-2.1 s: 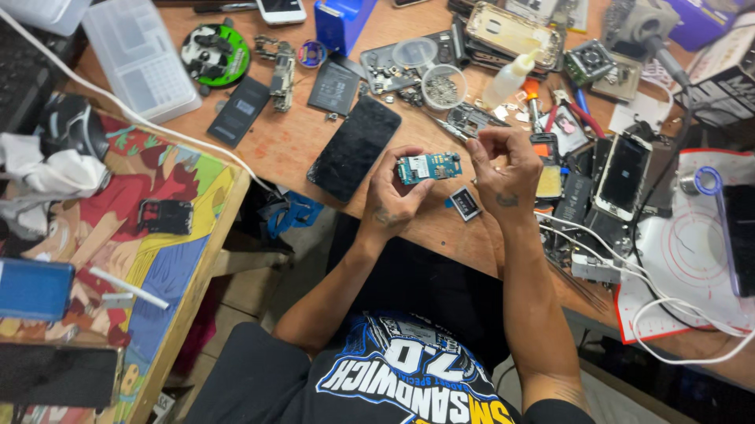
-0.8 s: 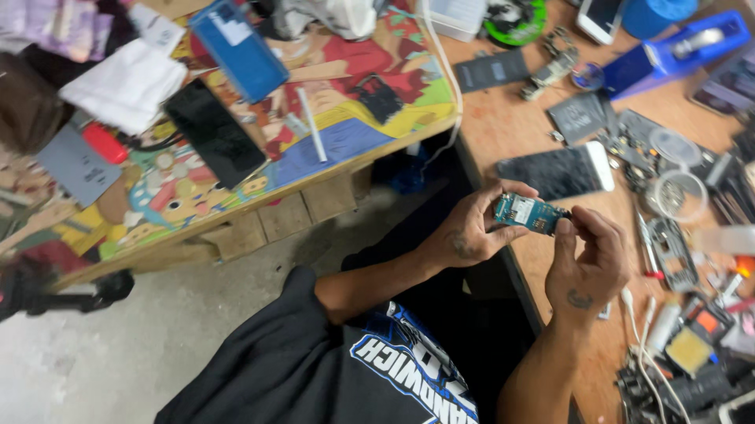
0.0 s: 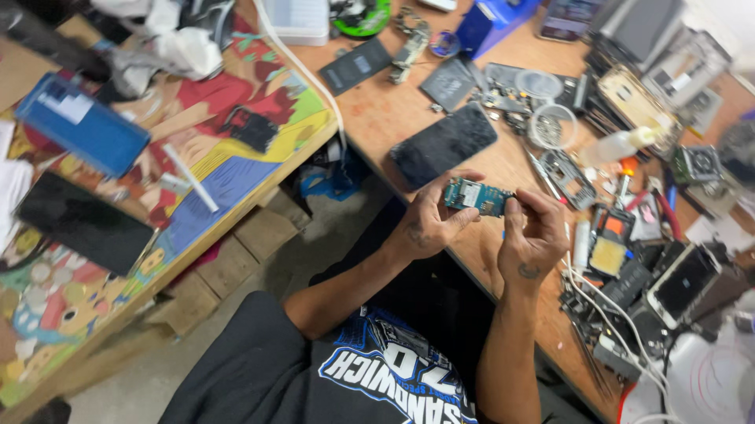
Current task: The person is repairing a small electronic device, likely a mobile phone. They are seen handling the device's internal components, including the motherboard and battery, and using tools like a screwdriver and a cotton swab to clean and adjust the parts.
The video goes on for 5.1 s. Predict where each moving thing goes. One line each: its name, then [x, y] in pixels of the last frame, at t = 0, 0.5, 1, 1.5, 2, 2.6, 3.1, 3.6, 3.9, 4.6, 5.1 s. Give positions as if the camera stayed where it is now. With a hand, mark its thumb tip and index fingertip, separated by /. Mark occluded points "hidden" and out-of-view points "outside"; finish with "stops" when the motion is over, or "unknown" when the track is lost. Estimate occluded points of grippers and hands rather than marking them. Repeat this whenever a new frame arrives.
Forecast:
teal phone circuit board: [480, 197] [509, 198] [511, 194] [509, 196] [515, 196] [523, 203] [526, 207] [525, 205] [520, 207] [519, 207] [513, 206]
left hand: [476, 212]/[482, 176] [509, 217]/[520, 178] [514, 215]/[524, 184] [515, 217]/[521, 184] [522, 218]/[525, 186] [527, 225]/[531, 193] [528, 226]/[533, 193] [529, 228]/[534, 185] [522, 229]/[529, 189] [521, 227]/[529, 193] [517, 224]/[524, 192]
right hand: [512, 202]/[522, 193] [534, 209]/[549, 201] [532, 215]/[553, 204] [531, 218]/[552, 206] [534, 219]/[557, 208] [544, 226]/[570, 215] [542, 228]/[565, 220] [544, 230]/[563, 221] [537, 229]/[559, 221] [535, 227]/[553, 216] [531, 223]/[548, 214]

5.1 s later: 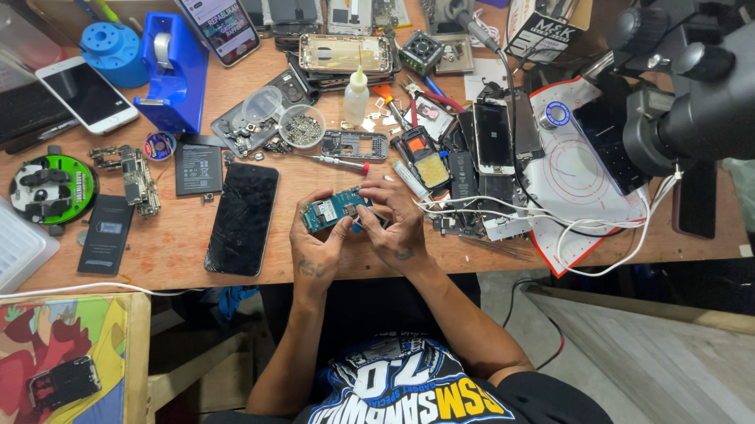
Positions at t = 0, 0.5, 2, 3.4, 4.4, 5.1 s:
teal phone circuit board: [335, 210] [334, 208] [227, 294] [174, 344] [159, 305] [157, 301]
left hand: [352, 218]/[333, 192] [350, 216]/[331, 190] [248, 298]/[213, 280] [202, 338]/[154, 333] [181, 306]/[145, 286] [178, 304]/[132, 280]
right hand: [359, 208]/[361, 191] [358, 209]/[360, 191] [245, 278]/[235, 257] [208, 329]/[174, 306] [188, 309]/[160, 281] [191, 302]/[161, 276]

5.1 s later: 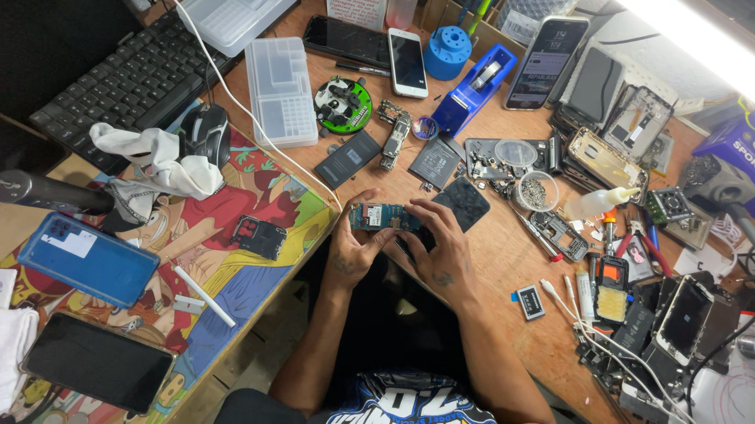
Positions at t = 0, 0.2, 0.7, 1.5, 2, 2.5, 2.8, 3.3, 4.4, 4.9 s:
teal phone circuit board: [385, 217] [388, 217] [393, 221] [367, 218] [409, 221] [456, 243] [485, 259] [510, 271] [537, 271] [531, 265]
left hand: [393, 230]/[379, 192] [395, 231]/[383, 195] [399, 235]/[387, 198] [380, 230]/[364, 198] [404, 237]/[390, 189] [453, 259]/[453, 223] [483, 277]/[485, 242] [510, 285]/[511, 248] [537, 285]/[541, 253] [529, 280]/[536, 250]
right hand: [403, 235]/[407, 205] [405, 234]/[411, 205] [411, 240]/[415, 211] [387, 234]/[387, 203] [425, 242]/[438, 207] [470, 264]/[489, 233] [501, 280]/[519, 252] [525, 297]/[550, 272] [575, 295]/[602, 272] [649, 237]/[652, 233]

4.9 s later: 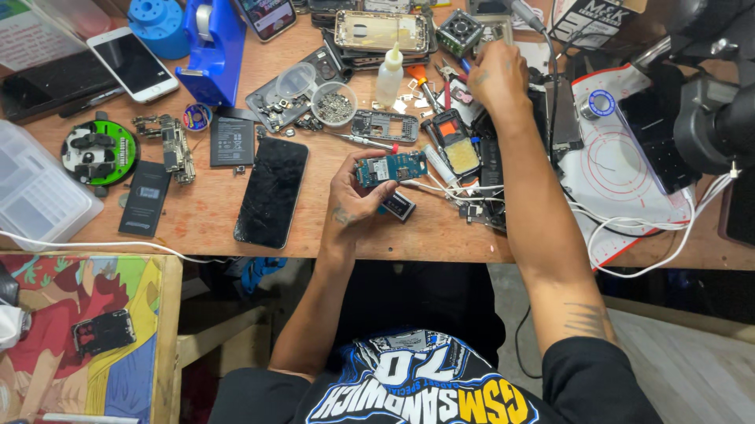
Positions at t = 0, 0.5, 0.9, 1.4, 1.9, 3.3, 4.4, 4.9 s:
teal phone circuit board: [390, 168] [390, 166] [392, 169] [385, 169] [376, 171] [365, 171] [358, 164] [368, 169]
blue and white toothbrush: [467, 65] [466, 64] [471, 48] [487, 106] [428, 194] [404, 200] [412, 200] [440, 201]
left hand: [397, 183]/[386, 153] [396, 181]/[386, 152] [397, 183]/[387, 154] [394, 181]/[379, 154] [384, 182]/[372, 153] [372, 178]/[364, 155] [365, 176]/[353, 155] [372, 179]/[362, 156]
right hand: [478, 68]/[479, 63] [476, 69]/[487, 69] [495, 55]/[499, 59] [507, 104]/[514, 97] [455, 217]/[465, 212] [423, 216]/[420, 197] [419, 219]/[421, 201] [446, 218]/[450, 196]

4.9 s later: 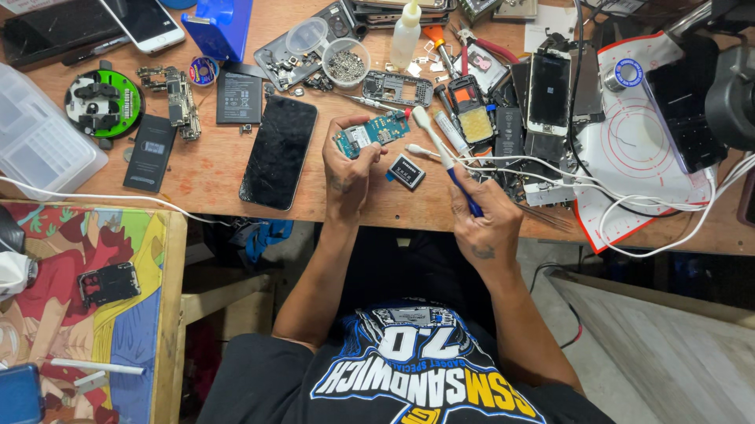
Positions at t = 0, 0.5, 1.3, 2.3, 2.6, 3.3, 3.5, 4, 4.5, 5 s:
blue and white toothbrush: [448, 163] [413, 153] [425, 164] [479, 93] hidden hidden hidden hidden hidden [469, 103]
small squeeze bottle with needle tip: [405, 37] [405, 37] [405, 37] [405, 37] [405, 37] [445, 66] [455, 85] [451, 95] [451, 95] [460, 31]
right hand: [452, 187]/[458, 163] [421, 178]/[422, 156] [434, 188]/[437, 168] [465, 98]/[490, 65] [402, 59]/[421, 0] [433, 88]/[433, 48] [458, 97]/[445, 69] [461, 103]/[442, 85] [458, 100]/[440, 87] [446, 59]/[458, 23]

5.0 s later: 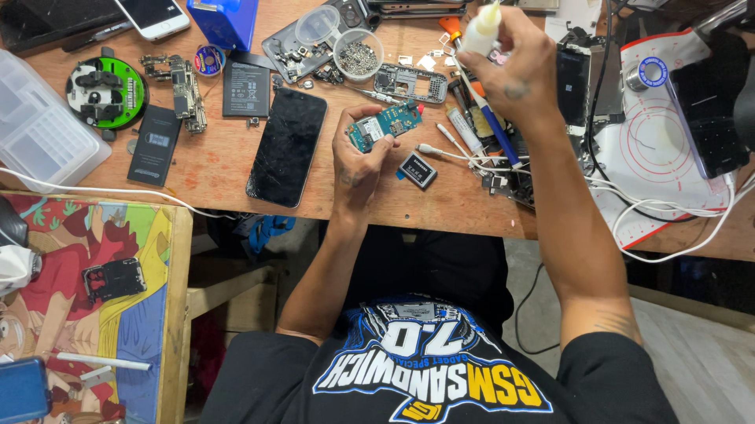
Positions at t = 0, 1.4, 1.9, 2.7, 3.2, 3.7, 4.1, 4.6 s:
blue and white toothbrush: [485, 108] [484, 97] [432, 156] [426, 163] [425, 165] [466, 144] [445, 157] [432, 165]
small squeeze bottle with needle tip: [480, 33] [422, 23] stops
right hand: [463, 61]/[478, 24] [488, 111]/[499, 110] [429, 175]/[427, 149] [426, 179]/[424, 161] [432, 176]/[429, 156] [458, 167]/[460, 143] [445, 173]/[446, 148] [441, 180]/[440, 157]

